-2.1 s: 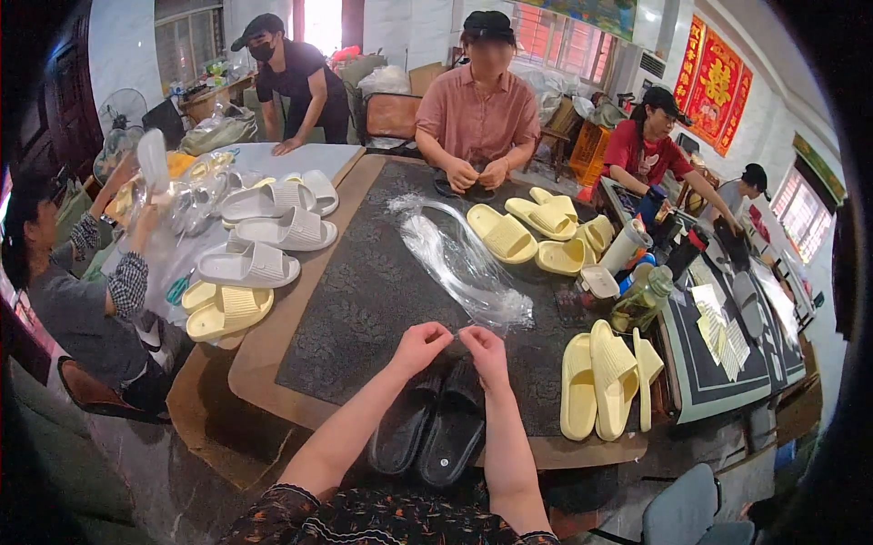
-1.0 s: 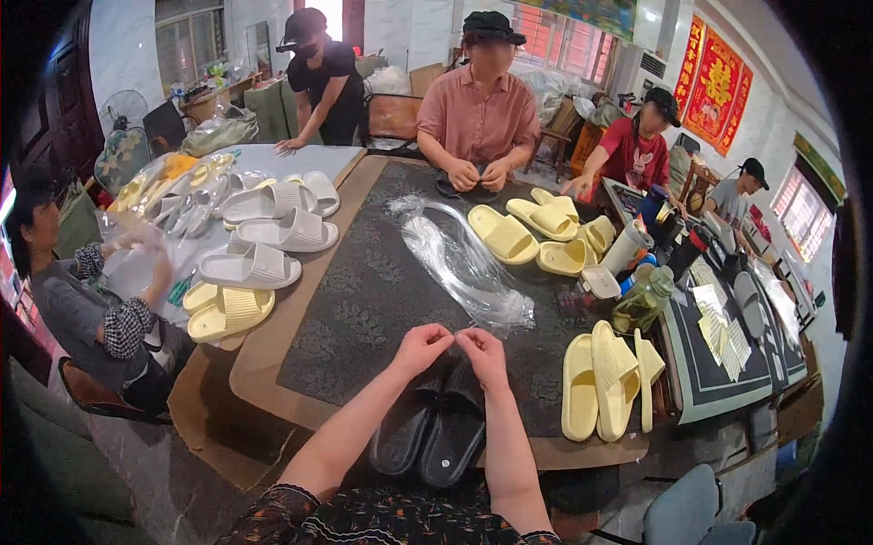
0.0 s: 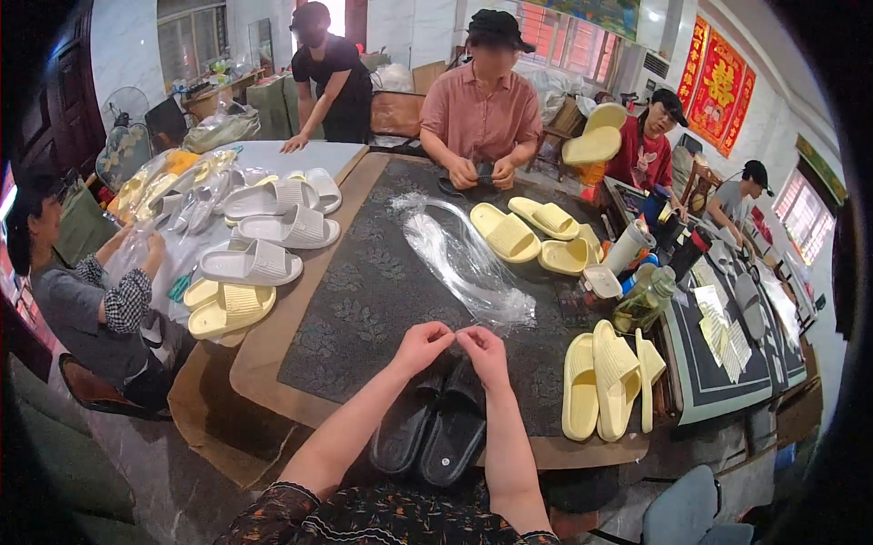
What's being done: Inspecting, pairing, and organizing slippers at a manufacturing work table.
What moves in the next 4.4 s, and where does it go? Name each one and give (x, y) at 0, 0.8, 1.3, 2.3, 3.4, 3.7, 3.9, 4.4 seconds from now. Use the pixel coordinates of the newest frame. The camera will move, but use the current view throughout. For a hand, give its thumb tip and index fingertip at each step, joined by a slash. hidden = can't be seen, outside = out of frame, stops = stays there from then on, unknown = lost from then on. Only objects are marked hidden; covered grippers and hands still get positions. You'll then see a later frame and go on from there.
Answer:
black slipper: (454, 429) (454, 429) (454, 429) (454, 429) (462, 407) (463, 407) (464, 407) (494, 418)
light grey slipper: (251, 263) (251, 263) (251, 263) (251, 263) (251, 263) (254, 261) (276, 277) (361, 371)
light grey slipper: (289, 229) (289, 229) (289, 229) (289, 229) (289, 229) (289, 229) (289, 229) (320, 304)
left hand: (452, 338)/(450, 340) (454, 336)/(449, 338) (452, 337)/(447, 340) (455, 327)/(452, 330) (226, 303)/(215, 287) (266, 278)/(254, 265) (292, 284)/(282, 279) (372, 396)/(359, 390)
right hand: (463, 334)/(461, 332) (471, 329)/(469, 329) (465, 334)/(464, 333) (479, 326)/(478, 323) (438, 392)/(463, 398) (438, 393)/(462, 400) (438, 393)/(460, 400) (477, 398)/(493, 408)

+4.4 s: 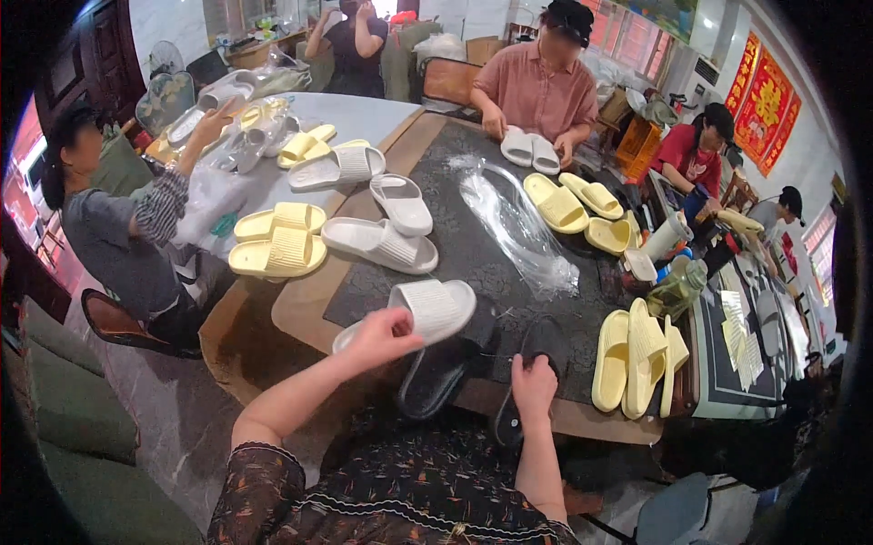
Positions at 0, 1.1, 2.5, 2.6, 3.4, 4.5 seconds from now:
black slipper: (443, 365) (536, 358) (606, 341) stops
black slipper: (531, 377) (588, 344) (652, 310) stops
light grey slipper: (413, 315) (404, 311) (440, 358) (440, 359) (438, 378) (438, 378)
light grey slipper: (379, 245) (433, 357) (492, 375) (493, 377) (491, 386) (488, 388)
left hand: (421, 340)/(408, 333) (406, 332)/(405, 318) (467, 381)/(447, 373) (465, 387)/(449, 377) (479, 333)/(478, 327) (487, 312)/(486, 310)
right hand: (517, 356)/(530, 368) (560, 368)/(571, 369) (505, 370)/(505, 346) (504, 372)/(504, 348) (497, 369)/(502, 347) (498, 313)/(498, 312)

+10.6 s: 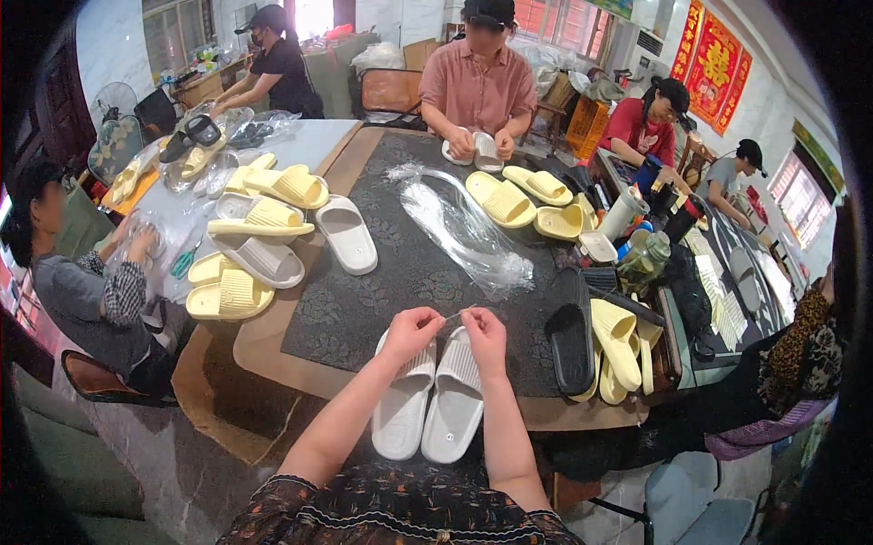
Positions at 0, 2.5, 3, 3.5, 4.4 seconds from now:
light grey slipper: hidden (261, 209) (261, 209) (261, 209) (278, 198)

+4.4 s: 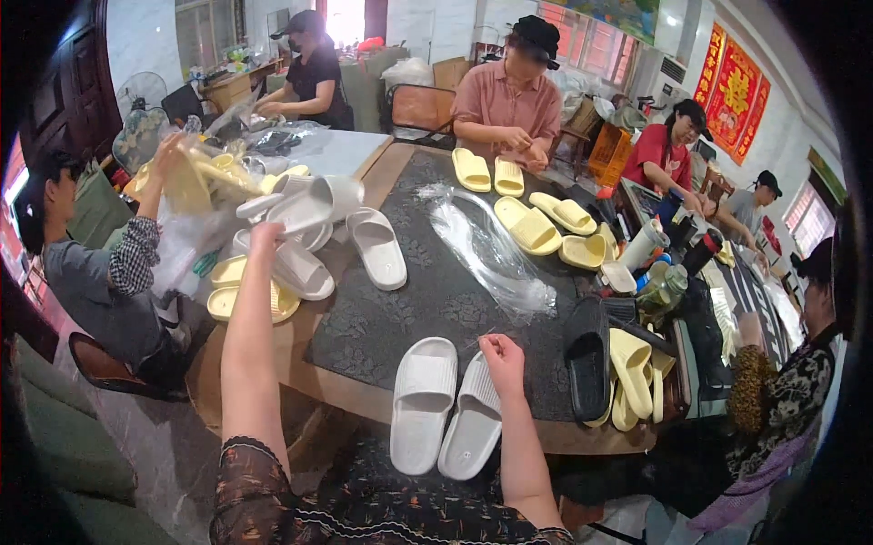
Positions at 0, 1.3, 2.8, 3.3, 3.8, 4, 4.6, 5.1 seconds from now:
light grey slipper: (423, 403) (430, 397) (625, 352) stops
light grey slipper: (473, 416) (490, 391) (665, 351) stops
light grey slipper: (308, 207) (378, 305) (439, 334) (437, 385) (438, 394) stops
light grey slipper: (284, 202) (408, 273) (464, 379) (489, 385) (490, 389) stops
thin threading needle: (484, 335) hidden hidden hidden hidden (472, 314) stops
left hand: (281, 221)/(279, 220) (328, 356)/(335, 344) (411, 339)/(398, 310) (419, 383)/(404, 365) (473, 333)/(473, 324) (470, 317)/(468, 317) (465, 304)/(468, 305) (467, 308)/(466, 309)
right hand: (482, 340)/(482, 340) (458, 397)/(474, 385) (468, 395)/(494, 369) (506, 378)/(505, 356) (508, 383)/(504, 362) (511, 380)/(508, 365) (485, 324)/(488, 322) (482, 331)/(485, 327)

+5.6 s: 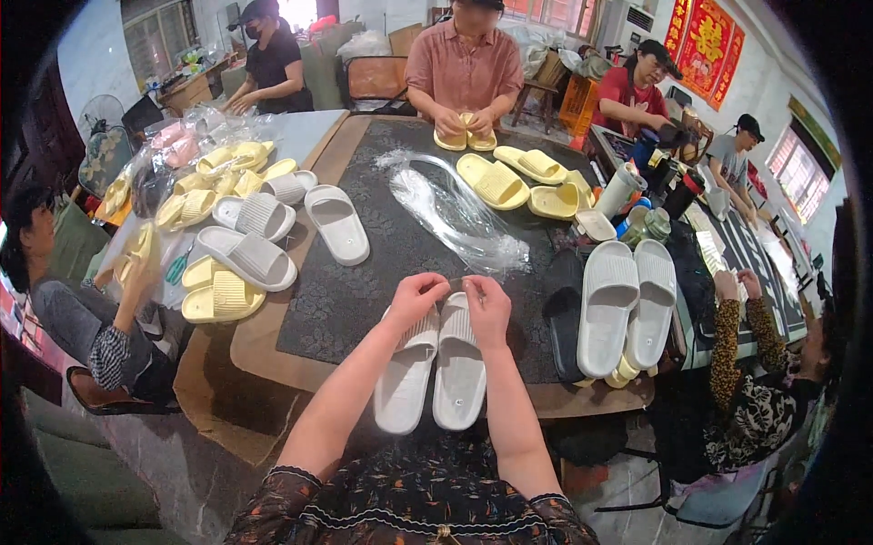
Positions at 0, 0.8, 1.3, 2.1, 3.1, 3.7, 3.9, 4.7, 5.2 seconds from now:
thin threading needle: (456, 281) (430, 278) (451, 294) (445, 305) (434, 309) (447, 313) (446, 309) (447, 308) (441, 312)
left hand: (446, 287)/(447, 286) (429, 274)/(430, 276) (446, 289)/(450, 301) (437, 310)/(439, 311) (430, 303)/(431, 303) (439, 320)/(440, 318) (435, 315)/(437, 312) stops
right hand: (467, 284)/(468, 280) (438, 354)/(448, 343) (458, 298)/(464, 301) (459, 304)/(461, 304) (432, 346)/(436, 336) (455, 311)/(460, 309) (453, 314)/(456, 310) (458, 305)/(459, 303) (449, 311)/(450, 310)

